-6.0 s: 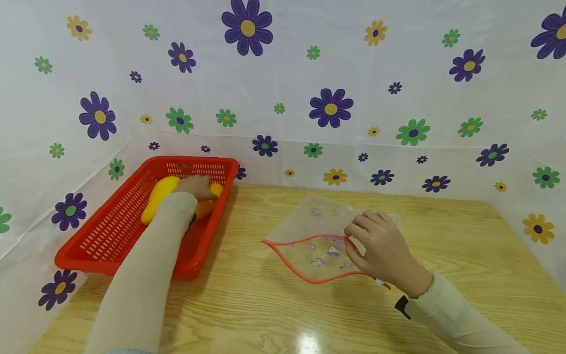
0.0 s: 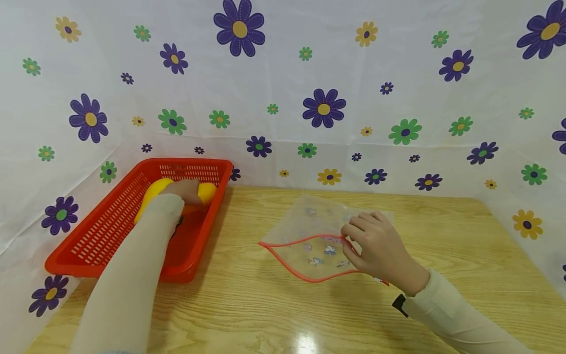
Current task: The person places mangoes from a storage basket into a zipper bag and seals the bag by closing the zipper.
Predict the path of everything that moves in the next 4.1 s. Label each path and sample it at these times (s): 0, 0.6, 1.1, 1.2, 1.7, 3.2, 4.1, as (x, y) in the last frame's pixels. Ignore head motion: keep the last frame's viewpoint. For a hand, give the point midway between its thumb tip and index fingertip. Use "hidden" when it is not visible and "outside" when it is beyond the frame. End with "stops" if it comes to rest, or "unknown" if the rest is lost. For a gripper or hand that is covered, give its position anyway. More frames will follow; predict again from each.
yellow mango: (200, 195) (195, 192) (192, 188) (192, 188) (196, 184) (204, 184) (215, 194)
left hand: (202, 197) (196, 194) (193, 190) (193, 190) (197, 184) (206, 184) (215, 195)

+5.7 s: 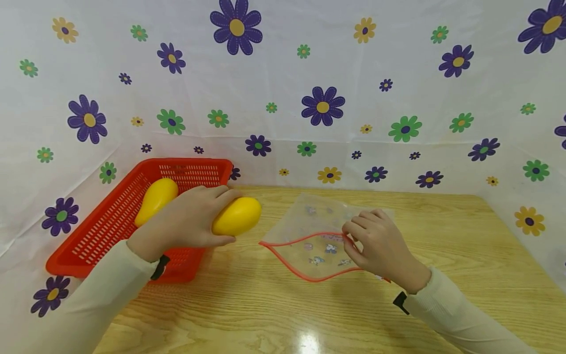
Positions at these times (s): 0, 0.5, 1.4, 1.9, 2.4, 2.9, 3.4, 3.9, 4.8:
yellow mango: (233, 217) (242, 226) (265, 244) (280, 259) (285, 264) (295, 267) (305, 271) (306, 264) (312, 264)
left hand: (234, 215) (241, 223) (261, 241) (273, 254) (278, 258) (288, 261) (296, 264) (296, 258) (302, 258)

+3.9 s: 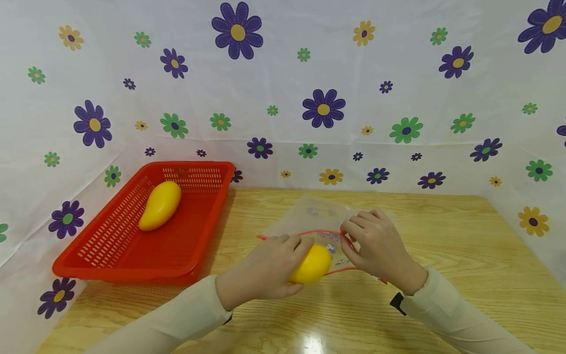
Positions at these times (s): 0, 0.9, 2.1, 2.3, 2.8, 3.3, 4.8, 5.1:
yellow mango: (308, 265) (313, 265) (318, 257) (318, 257) (320, 255) (324, 257) stops
left hand: (298, 260) (304, 259) (306, 252) (307, 251) (310, 251) (313, 250) (313, 255) (312, 256)
right hand: (332, 234) (331, 234) (328, 235) (328, 234) (328, 233) (329, 228) (322, 232) (320, 233)

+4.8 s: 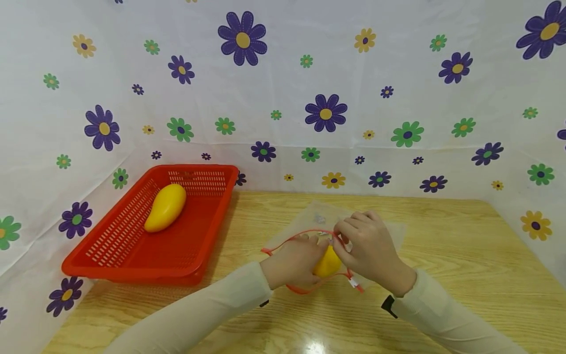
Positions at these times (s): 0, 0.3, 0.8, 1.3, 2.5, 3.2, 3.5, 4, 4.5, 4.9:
yellow mango: (326, 261) (325, 262) (321, 264) (321, 264) (326, 254) (330, 249) (333, 245) (335, 243) (336, 242) (336, 238)
right hand: (324, 233) (322, 234) (317, 237) (315, 241) (317, 237) (318, 235) stops

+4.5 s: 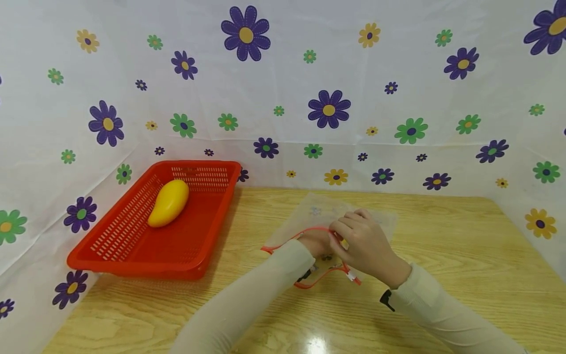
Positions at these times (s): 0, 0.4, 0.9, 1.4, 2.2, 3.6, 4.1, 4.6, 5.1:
yellow mango: (338, 239) (338, 235) (335, 227) (328, 220) (325, 215) (317, 216) stops
left hand: (314, 242) (318, 236) (321, 233) (316, 227) (312, 218) (318, 231) unknown
right hand: (320, 230) (322, 228) (324, 225) (323, 224) (324, 224) (323, 225) (325, 225) (330, 223) (334, 222)

